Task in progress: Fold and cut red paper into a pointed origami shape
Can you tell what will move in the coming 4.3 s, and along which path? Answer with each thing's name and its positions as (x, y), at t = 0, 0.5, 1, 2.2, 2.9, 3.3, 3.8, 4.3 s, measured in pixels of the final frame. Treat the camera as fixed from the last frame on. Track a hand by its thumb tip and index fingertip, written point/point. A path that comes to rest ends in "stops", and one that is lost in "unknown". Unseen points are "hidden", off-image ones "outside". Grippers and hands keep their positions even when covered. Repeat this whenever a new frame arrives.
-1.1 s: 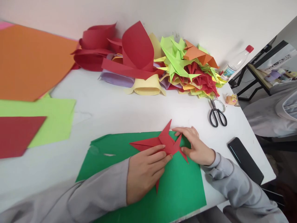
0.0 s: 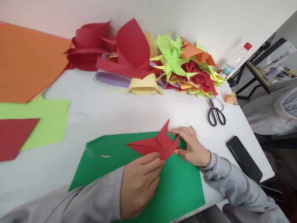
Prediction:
left hand: (160, 183)/(162, 177) (159, 183)/(161, 178) (154, 179)/(163, 175) unknown
right hand: (176, 151)/(168, 134) (171, 155)/(170, 129) (167, 156)/(169, 129) (163, 163)/(168, 130) (167, 158)/(167, 130) (168, 153)/(169, 130) (168, 154)/(169, 130) (171, 153)/(168, 131)

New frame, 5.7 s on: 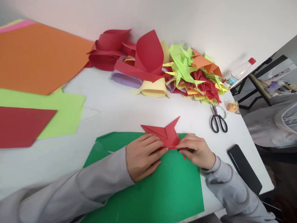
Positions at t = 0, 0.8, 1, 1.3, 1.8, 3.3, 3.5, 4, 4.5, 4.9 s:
right hand: (180, 148)/(175, 149) (189, 142)/(190, 143) (191, 146)/(192, 149) (189, 160)/(184, 146) (178, 153)/(177, 151) (176, 147)/(175, 125) (179, 145)/(176, 125) (169, 150)/(174, 125) (177, 148)/(175, 124) (181, 143)/(181, 130)

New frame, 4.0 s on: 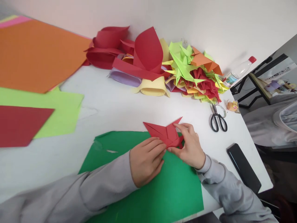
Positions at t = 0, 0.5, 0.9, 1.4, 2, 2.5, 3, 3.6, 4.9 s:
red pointed origami figure: (168, 136) (168, 135) (169, 137) (169, 139) (168, 139) (164, 142) stops
left hand: (164, 157)/(167, 152) (160, 157)/(167, 154) (160, 156)/(167, 153) (157, 157)/(166, 152) (161, 164)/(168, 157) (163, 169)/(171, 159) (163, 169)/(173, 156) (164, 169)/(172, 156) (157, 162)/(168, 159)
right hand: (168, 149)/(174, 125) (176, 147)/(175, 123) (180, 142)/(180, 130) (181, 152)/(177, 156) (175, 157)/(177, 157) (179, 149)/(181, 151) stops

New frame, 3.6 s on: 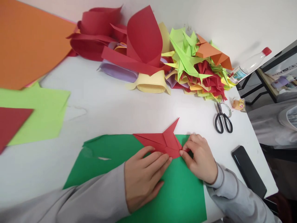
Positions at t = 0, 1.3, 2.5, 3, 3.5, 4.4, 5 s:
left hand: (164, 177)/(173, 161) (156, 170)/(168, 166) (159, 171)/(173, 162) (158, 172)/(175, 161) (158, 173)/(168, 169) (158, 170)/(169, 166) (155, 172)/(171, 164)

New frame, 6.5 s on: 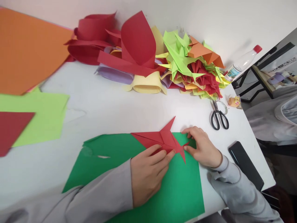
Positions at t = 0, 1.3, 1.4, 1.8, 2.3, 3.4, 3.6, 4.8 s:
left hand: (164, 172)/(170, 162) (163, 175)/(172, 164) (163, 174)/(172, 163) (163, 174)/(171, 164) (167, 172)/(172, 162) (165, 179)/(168, 170) (164, 180)/(164, 174) (158, 162)/(161, 161)
right hand: (186, 147)/(182, 135) (182, 150)/(180, 136) (183, 149)/(180, 136) (188, 148)/(182, 134) (179, 147)/(180, 133) (180, 148)/(179, 133) (180, 148)/(179, 133) (164, 157)/(165, 155)

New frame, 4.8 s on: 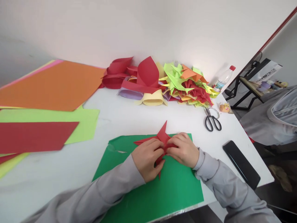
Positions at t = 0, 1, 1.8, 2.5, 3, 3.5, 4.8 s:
left hand: (162, 157)/(164, 157) (160, 148)/(164, 151) (161, 151)/(166, 153) (160, 152)/(166, 156) (161, 153)/(167, 156) (162, 154)/(167, 156) (159, 155)/(163, 158)
right hand: (166, 153)/(167, 152) (168, 148)/(167, 149) (170, 149)/(167, 150) (168, 152)/(168, 155) (170, 151)/(168, 155) (171, 151)/(169, 154) (172, 150)/(170, 152)

